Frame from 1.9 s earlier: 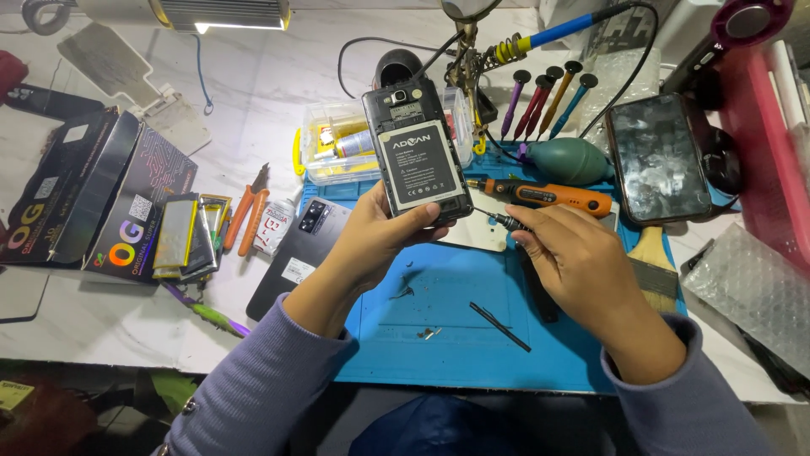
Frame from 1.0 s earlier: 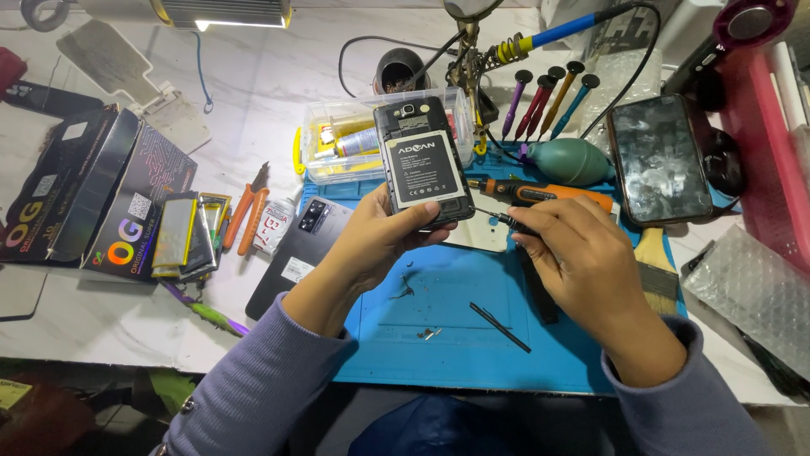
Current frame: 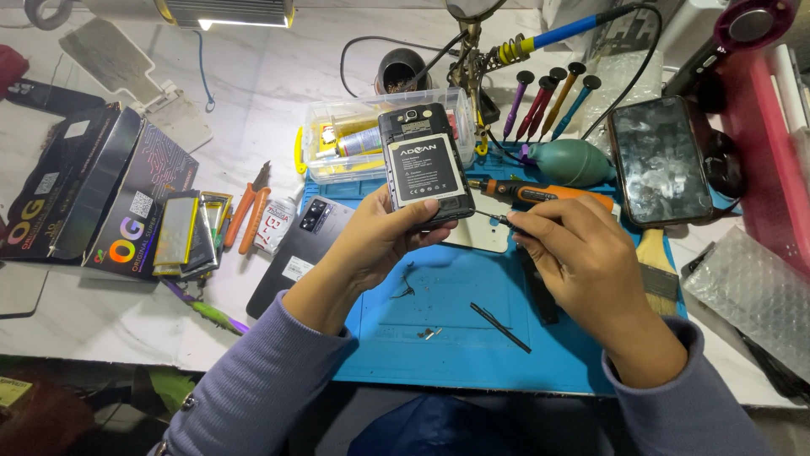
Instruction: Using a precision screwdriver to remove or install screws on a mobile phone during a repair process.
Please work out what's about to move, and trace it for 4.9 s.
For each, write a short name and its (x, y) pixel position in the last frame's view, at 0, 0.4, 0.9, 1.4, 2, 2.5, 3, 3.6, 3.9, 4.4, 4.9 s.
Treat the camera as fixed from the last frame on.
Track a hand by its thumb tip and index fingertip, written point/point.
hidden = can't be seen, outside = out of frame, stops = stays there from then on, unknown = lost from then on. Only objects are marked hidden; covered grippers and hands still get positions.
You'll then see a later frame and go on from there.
black Advan phone with exposed battery: (427, 165) (424, 164) (420, 158) (420, 157) (444, 161) (452, 163) (455, 169) (450, 165) (451, 168) (467, 168) (473, 170)
black precision screwdriver: (518, 227) (517, 225) (517, 225) (518, 226) (500, 243) (507, 236) (512, 237) (523, 236) (521, 239) (524, 250) (498, 257)
left hand: (438, 200)/(437, 193) (438, 200)/(437, 193) (440, 204)/(436, 194) (449, 212)/(435, 190) (455, 227)/(447, 184) (445, 223)/(444, 182) (444, 219)/(450, 183) (451, 228)/(455, 183) (454, 237)/(456, 184) (456, 241)/(459, 192) (455, 231)/(460, 187)
right hand: (518, 227)/(509, 219) (521, 226)/(512, 217) (523, 230)/(513, 219) (519, 230)/(510, 218) (496, 243)/(485, 229) (511, 240)/(499, 226) (512, 242)/(495, 233) (530, 236)/(497, 230) (524, 234)/(500, 236) (506, 261)/(490, 238) (500, 262)/(498, 252)

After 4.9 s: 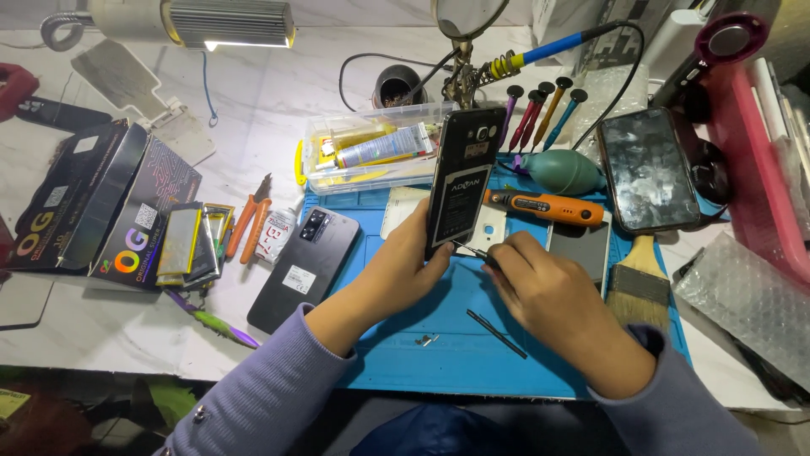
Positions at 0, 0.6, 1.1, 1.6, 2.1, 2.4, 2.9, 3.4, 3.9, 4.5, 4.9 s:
black Advan phone with exposed battery: (466, 179) (465, 179) (464, 176) (432, 167) (386, 151) (383, 153) (345, 130) (354, 132) (390, 150) (407, 151) (408, 154)
black precision screwdriver: (492, 262) (488, 262) (492, 263) (513, 253) (462, 280) (447, 296) (402, 287) (387, 283) (481, 235) stops
left hand: (449, 238)/(454, 195) (448, 238)/(452, 190) (445, 239)/(452, 197) (424, 210)/(433, 182) (395, 183)/(392, 163) (392, 180)/(391, 163) (368, 178)/(361, 155) (377, 181)/(372, 150) (413, 202)/(361, 127) (432, 210)/(439, 205) (434, 210)/(438, 206)
right hand: (495, 267)/(492, 257) (491, 269)/(482, 255) (480, 265)/(485, 258) (494, 252)/(493, 239) (464, 284)/(452, 273) (453, 299)/(438, 290) (418, 291)/(396, 281) (412, 281)/(383, 275) (482, 248)/(470, 226) (483, 237)/(469, 218) (477, 239)/(467, 219)

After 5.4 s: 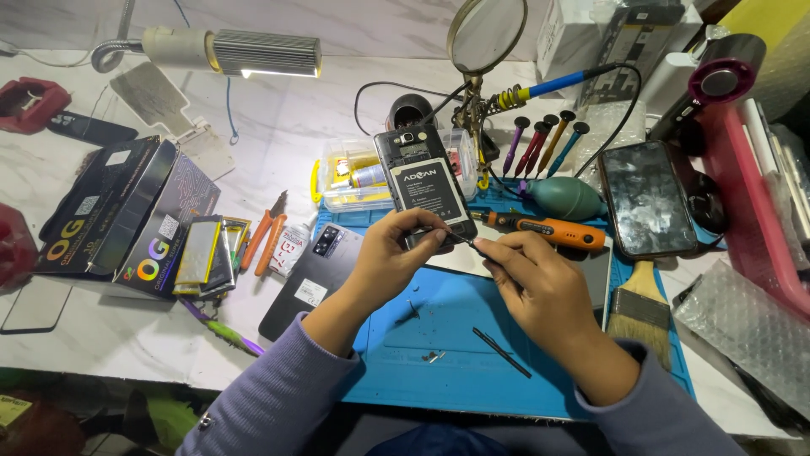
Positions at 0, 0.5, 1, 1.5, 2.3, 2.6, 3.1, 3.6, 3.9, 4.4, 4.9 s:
black Advan phone with exposed battery: (424, 185) (423, 182) (419, 183) (415, 175) (411, 166) (413, 167) (425, 174) (428, 176) (436, 178) (433, 180) (427, 177)
black precision screwdriver: (491, 258) (493, 260) (490, 258) (502, 246) (504, 249) (503, 250) (497, 253) stops
left hand: (451, 237)/(451, 228) (445, 237)/(445, 231) (441, 237)/(442, 230) (437, 234)/(411, 163) (432, 231)/(415, 166) (434, 233)/(419, 168) (440, 239)/(436, 179) (437, 238)/(439, 178) (437, 242)/(443, 183) (439, 242)/(445, 183) (436, 239)/(439, 179)
right hand: (492, 259)/(479, 243) (492, 258)/(481, 245) (492, 259)/(479, 246) (504, 254)/(495, 238) (500, 256)/(497, 238) (498, 254)/(493, 237) (495, 255)/(489, 242) (492, 255)/(502, 242) (493, 263)/(501, 243) (491, 261)/(501, 245) (487, 253)/(492, 235)

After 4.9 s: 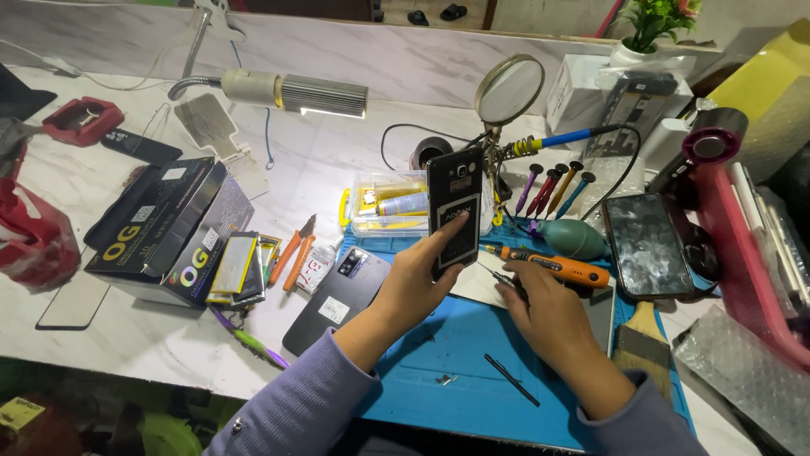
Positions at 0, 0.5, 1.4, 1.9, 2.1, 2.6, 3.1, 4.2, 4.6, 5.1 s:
black Advan phone with exposed battery: (454, 210) (456, 210) (469, 218) (456, 215) (447, 215) (444, 214) (457, 210) (448, 212) (452, 207) (454, 214)
black precision screwdriver: (511, 284) (512, 285) (512, 287) (511, 288) (510, 288) (509, 286) (518, 282) (525, 296) (513, 297) (504, 299)
left hand: (458, 266)/(466, 212) (458, 267)/(466, 213) (460, 274)/(471, 221) (455, 270)/(458, 213) (454, 269)/(453, 212) (452, 268)/(446, 208) (455, 264)/(413, 190) (450, 252)/(439, 206) (460, 266)/(438, 202) (462, 270)/(447, 208)
right hand: (502, 283)/(507, 267) (501, 287)/(511, 273) (502, 297)/(507, 281) (500, 296)/(505, 278) (498, 298)/(505, 279) (498, 298)/(504, 276) (511, 287)/(513, 276) (521, 306)/(519, 287) (510, 307)/(503, 285) (505, 307)/(496, 287)

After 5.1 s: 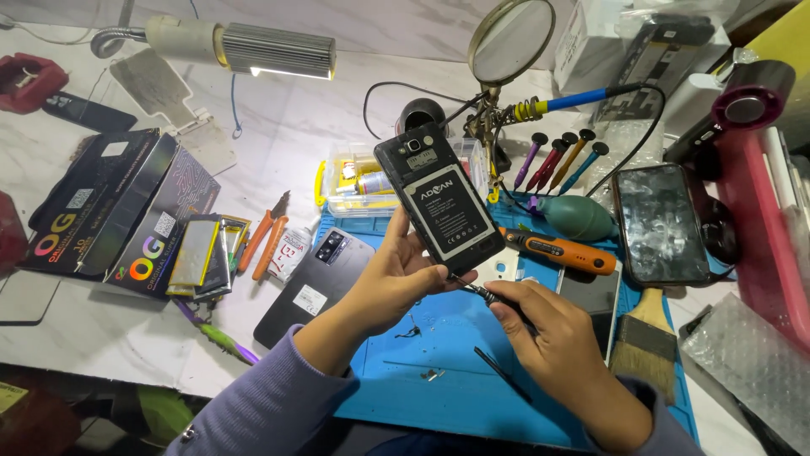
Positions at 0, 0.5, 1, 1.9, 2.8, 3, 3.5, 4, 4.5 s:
black Advan phone with exposed battery: (439, 200) (438, 206) (440, 207) (444, 204) (451, 205) (452, 205) (456, 205) stops
left hand: (447, 268)/(432, 192) (447, 264)/(436, 198) (450, 267)/(441, 204) (449, 272)/(437, 195) (456, 268)/(447, 205) (455, 266)/(446, 204) (462, 272)/(459, 225) stops
right hand: (496, 310)/(487, 286) (494, 309)/(489, 285) (493, 308)/(488, 286) (495, 312)/(486, 291) (498, 311)/(484, 295) (497, 314)/(483, 294) (494, 317)/(486, 294) (488, 318)/(491, 306) (487, 314)/(488, 304)

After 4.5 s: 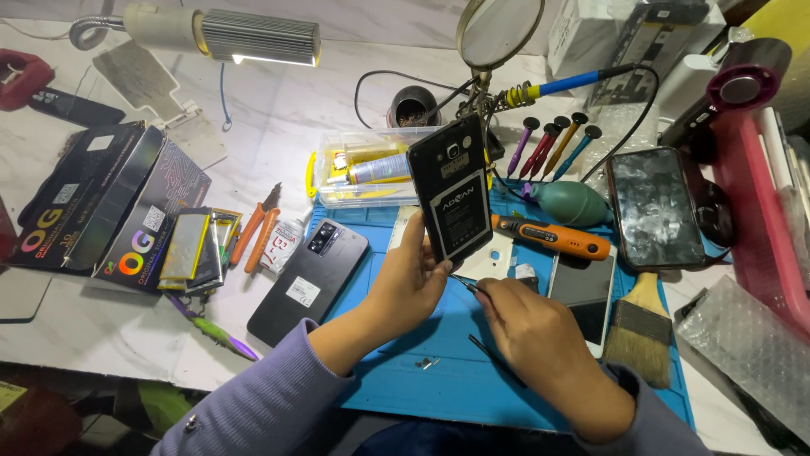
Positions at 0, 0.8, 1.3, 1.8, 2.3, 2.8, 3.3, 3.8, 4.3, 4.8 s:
black Advan phone with exposed battery: (451, 191) (453, 194) (434, 189) (491, 237) (511, 259) (506, 264) (478, 289) (400, 175) (401, 186) (405, 186)
black precision screwdriver: (482, 295) (483, 300) (497, 286) (562, 261) (549, 289) (525, 295) (503, 301) (483, 306) (446, 332) (445, 333)
left hand: (448, 263)/(447, 215) (448, 265)/(445, 214) (443, 251)/(430, 189) (469, 268)/(489, 227) (470, 277)/(494, 275) (461, 271)/(487, 268) (453, 300)/(466, 292) (395, 214)/(393, 195) (402, 221)/(403, 202) (408, 221)/(408, 203)
right hand: (480, 302)/(481, 292) (469, 308)/(481, 284) (491, 292)/(492, 278) (519, 269)/(543, 239) (509, 285)/(509, 255) (507, 284)/(507, 255) (482, 300)/(479, 269) (470, 312)/(454, 280) (464, 328)/(440, 321) (465, 334)/(438, 322)

